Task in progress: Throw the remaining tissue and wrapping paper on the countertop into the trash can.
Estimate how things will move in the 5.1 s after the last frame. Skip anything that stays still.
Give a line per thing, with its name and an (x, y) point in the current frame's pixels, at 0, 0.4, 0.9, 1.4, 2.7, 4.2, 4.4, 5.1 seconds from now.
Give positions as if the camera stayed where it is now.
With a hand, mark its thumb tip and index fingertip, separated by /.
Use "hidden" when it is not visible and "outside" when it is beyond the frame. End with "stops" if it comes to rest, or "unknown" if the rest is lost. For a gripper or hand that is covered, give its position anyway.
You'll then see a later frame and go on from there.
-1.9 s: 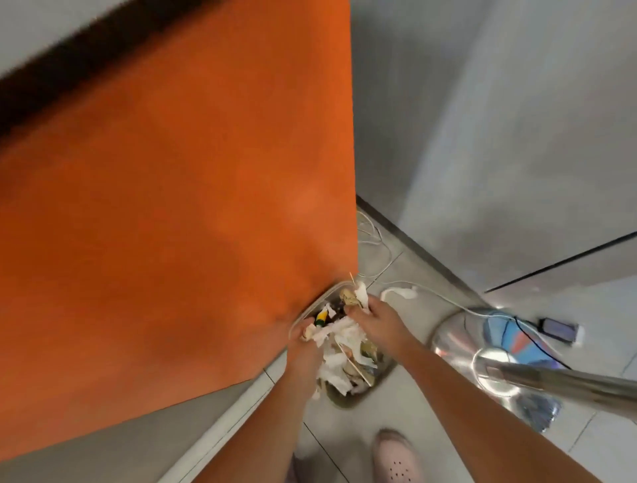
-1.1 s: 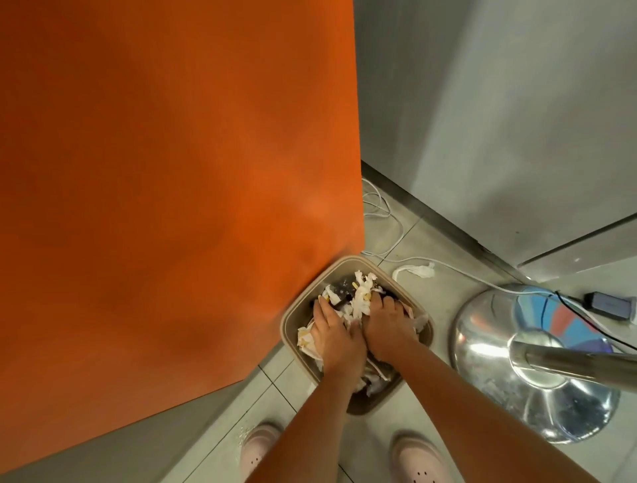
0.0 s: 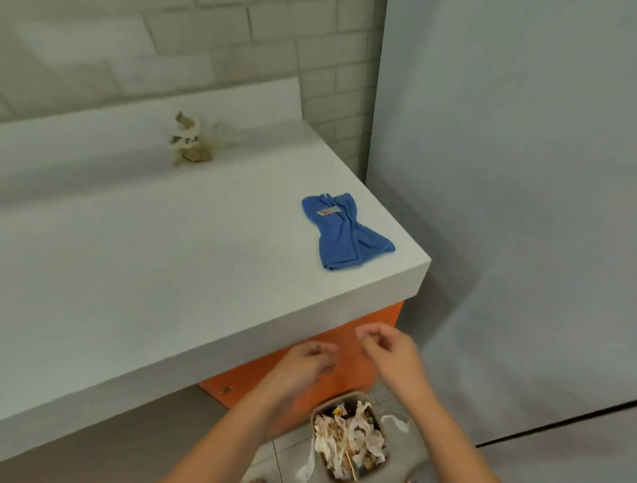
crumpled white tissue wad: (186, 129) (186, 129) (186, 129) (186, 129) (173, 145) (142, 165) (119, 170) (81, 204)
crumpled brown and translucent wrapping paper: (197, 151) (197, 151) (197, 151) (198, 146) (195, 158) (179, 149) (173, 156) (188, 160)
left hand: (336, 353)/(342, 347) (210, 228)/(225, 222) (105, 146)/(118, 150) (141, 118)/(137, 113) (177, 157)/(170, 163) (152, 164)/(140, 171) (122, 173)/(119, 172) (82, 166)/(97, 176)
right hand: (359, 336)/(355, 336) (266, 191)/(261, 190) (177, 122)/(202, 107) (189, 147)/(216, 141) (185, 163)/(198, 167) (179, 154)/(183, 153) (174, 162)/(169, 159) (180, 152)/(179, 143)

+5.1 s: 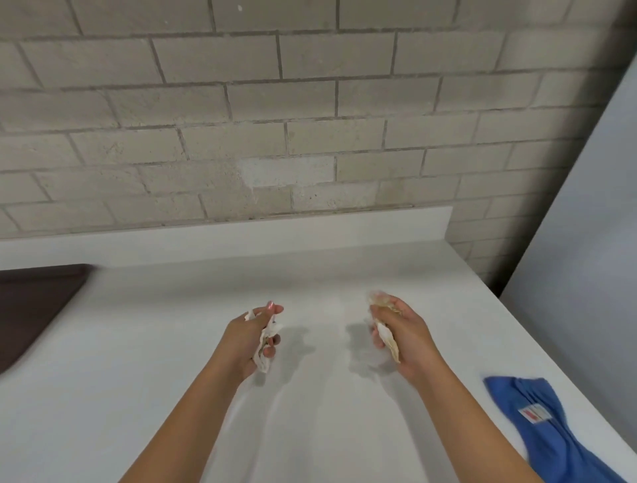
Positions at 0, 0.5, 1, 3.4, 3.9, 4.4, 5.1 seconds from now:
crumpled white tissue wad: (265, 344) outside outside outside stops
crumpled brown and translucent wrapping paper: (385, 329) outside outside outside outside outside outside
left hand: (273, 305)/(282, 314) outside outside unknown
right hand: (371, 310)/(369, 298) outside outside outside outside outside outside

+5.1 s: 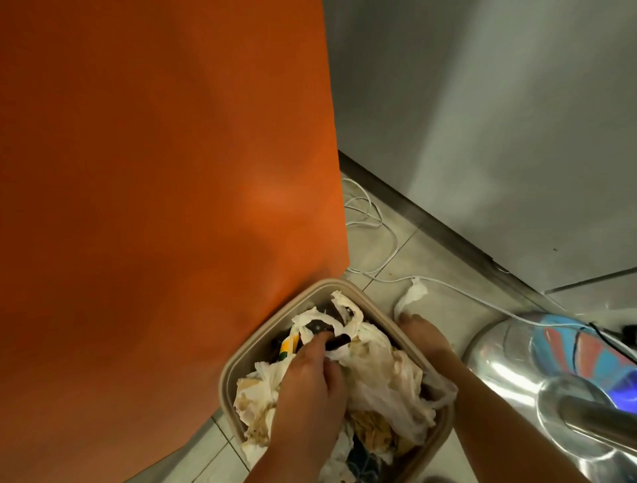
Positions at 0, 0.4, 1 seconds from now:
crumpled brown and translucent wrapping paper: (385, 396) (385, 396) (319, 405)
long white tissue strip: (317, 320) (325, 333) hidden
small white tissue scrap: (411, 297) (432, 277) hidden
left hand: (331, 349)/(335, 317) (319, 358)/(323, 323) (273, 454)/(265, 381)
right hand: (397, 328)/(399, 323) (435, 294)/(428, 260) (340, 393)/(322, 344)

